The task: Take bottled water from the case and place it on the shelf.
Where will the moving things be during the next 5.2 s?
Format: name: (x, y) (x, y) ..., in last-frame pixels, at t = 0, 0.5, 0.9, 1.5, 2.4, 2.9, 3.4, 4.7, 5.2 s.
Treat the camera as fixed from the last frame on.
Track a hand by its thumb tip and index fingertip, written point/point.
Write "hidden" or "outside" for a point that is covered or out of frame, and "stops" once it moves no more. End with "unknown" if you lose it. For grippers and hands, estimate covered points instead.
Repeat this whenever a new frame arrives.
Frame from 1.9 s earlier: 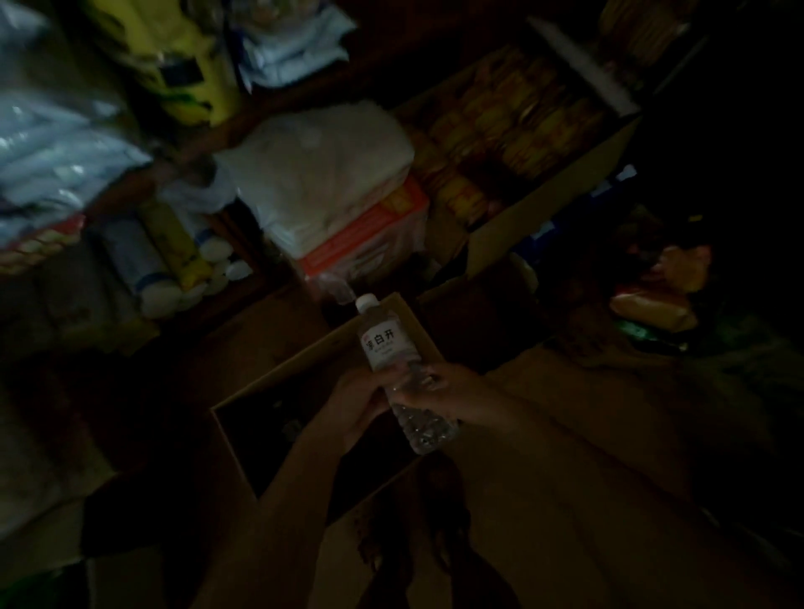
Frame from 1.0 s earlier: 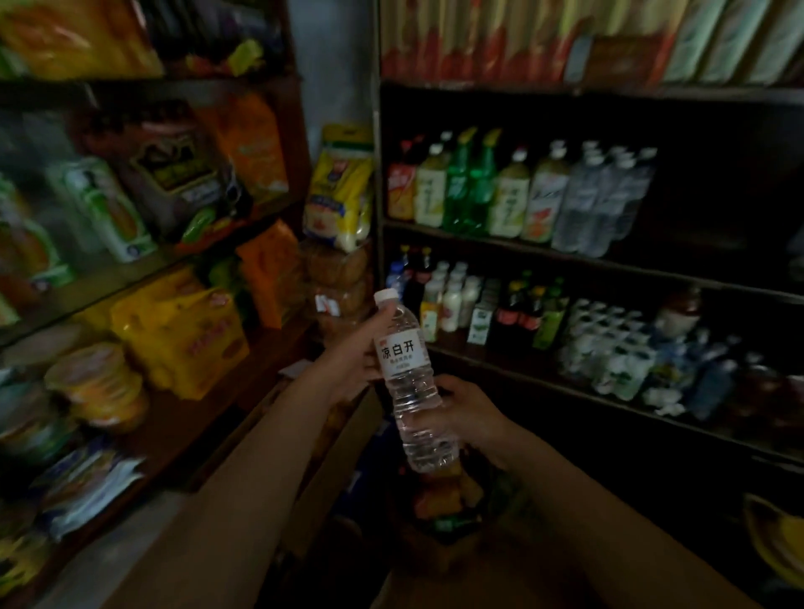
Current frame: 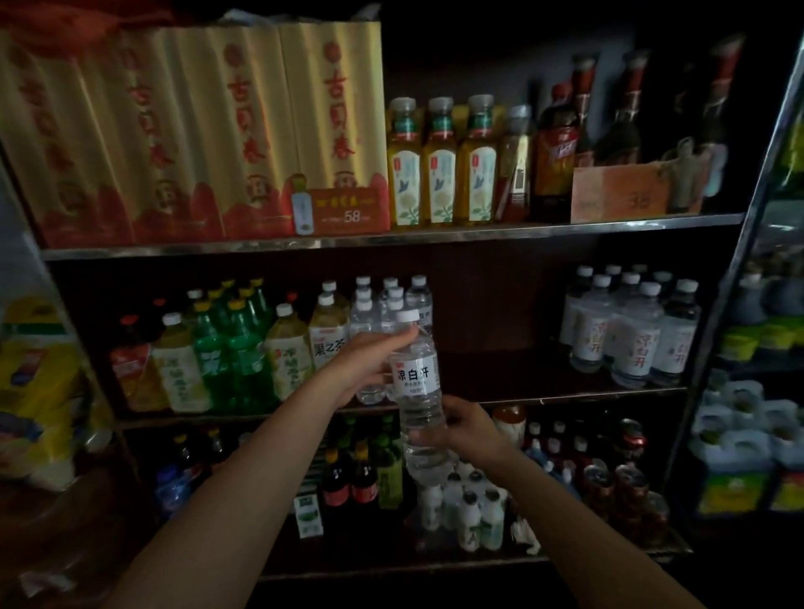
water bottle with black-lettered white label: (421, 397) (438, 337) (431, 336) (427, 331) (429, 322) stops
left hand: (420, 328)/(424, 340) (444, 296)/(439, 281) (437, 305)/(438, 297) (429, 299)/(424, 292) (257, 361)/(204, 343) unknown
right hand: (409, 438)/(414, 409) (429, 369)/(433, 352) (422, 369)/(433, 351) (422, 362)/(433, 345) (281, 345)/(264, 323) unknown

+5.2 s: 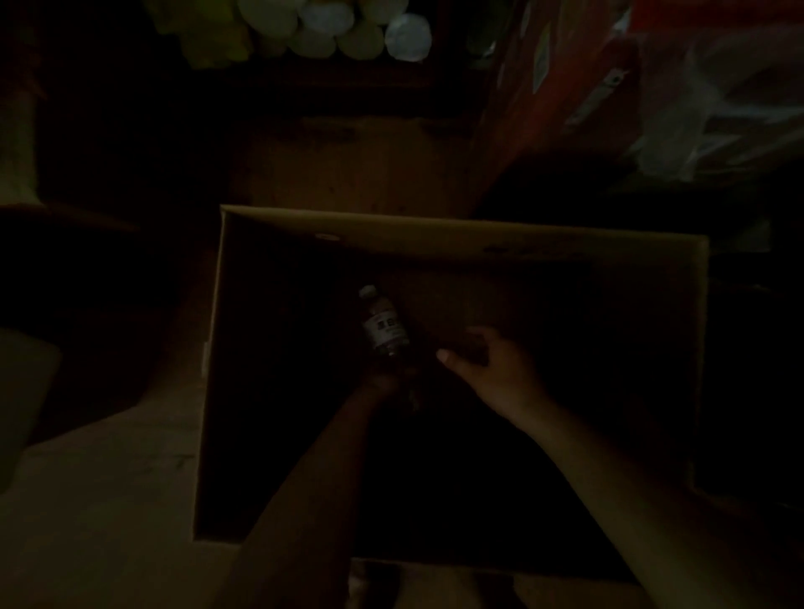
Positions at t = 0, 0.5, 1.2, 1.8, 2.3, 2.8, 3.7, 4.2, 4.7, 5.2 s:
water bottle with black-lettered white label: (391, 345) (439, 421) hidden hidden hidden hidden hidden hidden hidden hidden
left hand: (409, 361)/(393, 359) (474, 443)/(448, 440) unknown
right hand: (437, 352)/(463, 328) (457, 365)/(487, 341) unknown

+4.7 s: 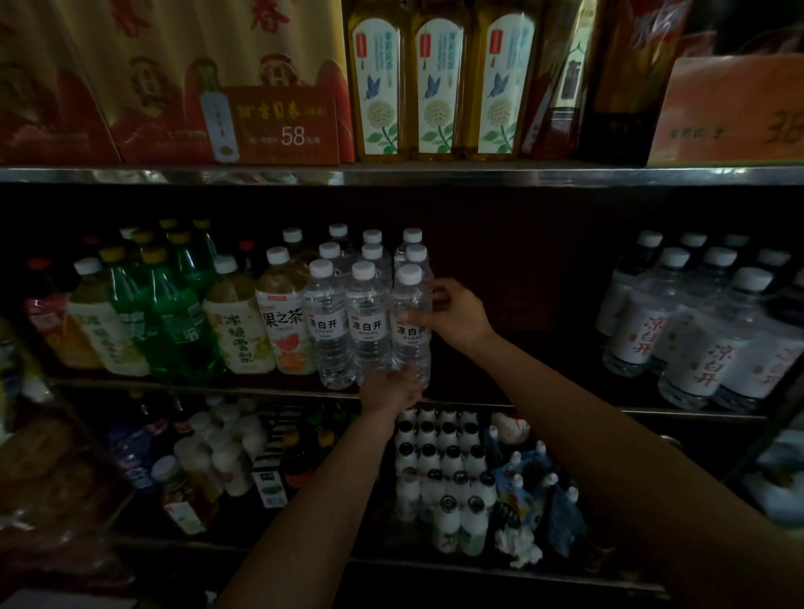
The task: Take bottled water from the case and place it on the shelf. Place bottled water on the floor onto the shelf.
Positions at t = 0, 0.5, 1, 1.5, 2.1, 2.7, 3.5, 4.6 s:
left hand: (414, 366)/(415, 378) (397, 379)/(395, 384) (327, 456)/(325, 477) outside outside outside outside unknown
right hand: (400, 315)/(424, 287) (411, 324)/(446, 301) (414, 430)/(454, 411) outside outside outside outside unknown

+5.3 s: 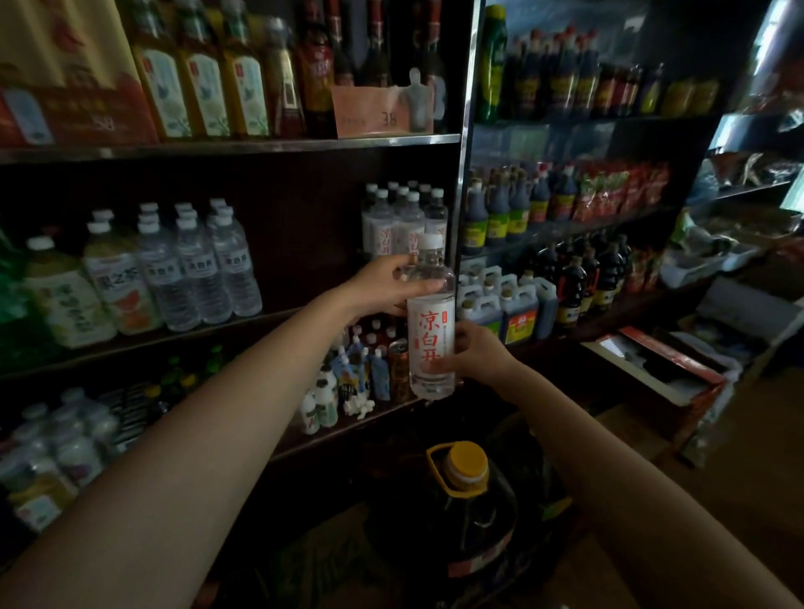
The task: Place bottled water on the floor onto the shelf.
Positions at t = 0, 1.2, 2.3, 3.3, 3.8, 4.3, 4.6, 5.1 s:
water bottle with red-lettered white label: (431, 319) (392, 241) stops
left hand: (440, 281)/(432, 270) (402, 224)/(391, 213) (376, 239)/(357, 228) (390, 343)/(368, 330) (497, 474)/(464, 454) (526, 585)/(505, 562) outside/(498, 606) outside/(510, 608)
right hand: (419, 370)/(438, 343) (392, 269)/(402, 256) (391, 266)/(402, 265) (414, 354)/(437, 348) (556, 501)/(569, 485) outside/(581, 608) outside outside

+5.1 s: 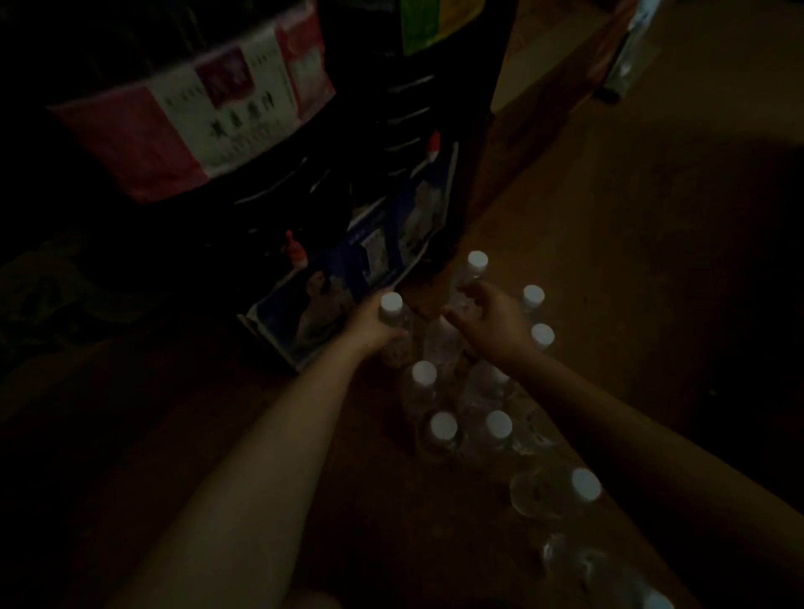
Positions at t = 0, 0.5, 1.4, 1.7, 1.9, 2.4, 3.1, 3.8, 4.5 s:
water bottle with red-lettered white label: (396, 331) (381, 321) hidden hidden hidden hidden hidden hidden hidden
left hand: (410, 332)/(389, 288) (394, 311)/(383, 290) unknown

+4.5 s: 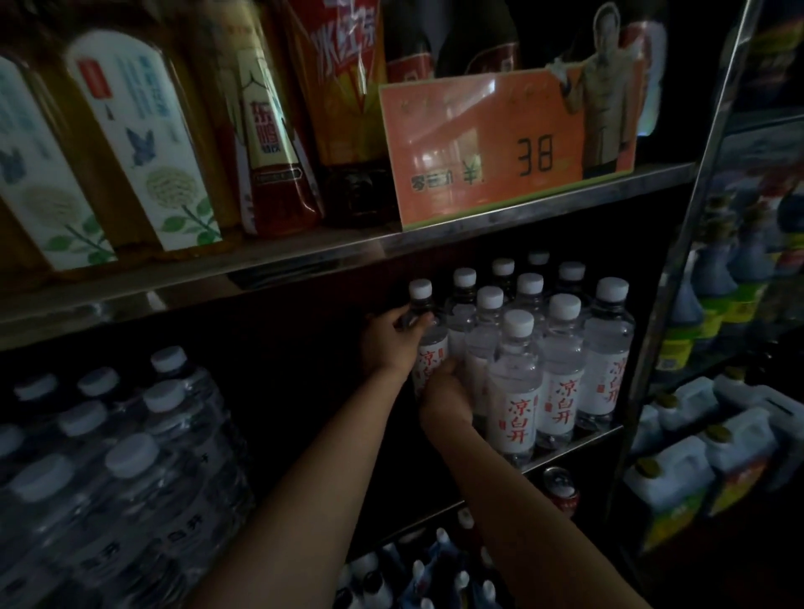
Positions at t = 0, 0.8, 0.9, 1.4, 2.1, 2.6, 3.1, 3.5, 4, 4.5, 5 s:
left hand: (433, 313)/(414, 305) (428, 523)/(415, 505) outside/(434, 592) unknown
right hand: (430, 386)/(452, 364) (475, 563)/(487, 538) outside unknown

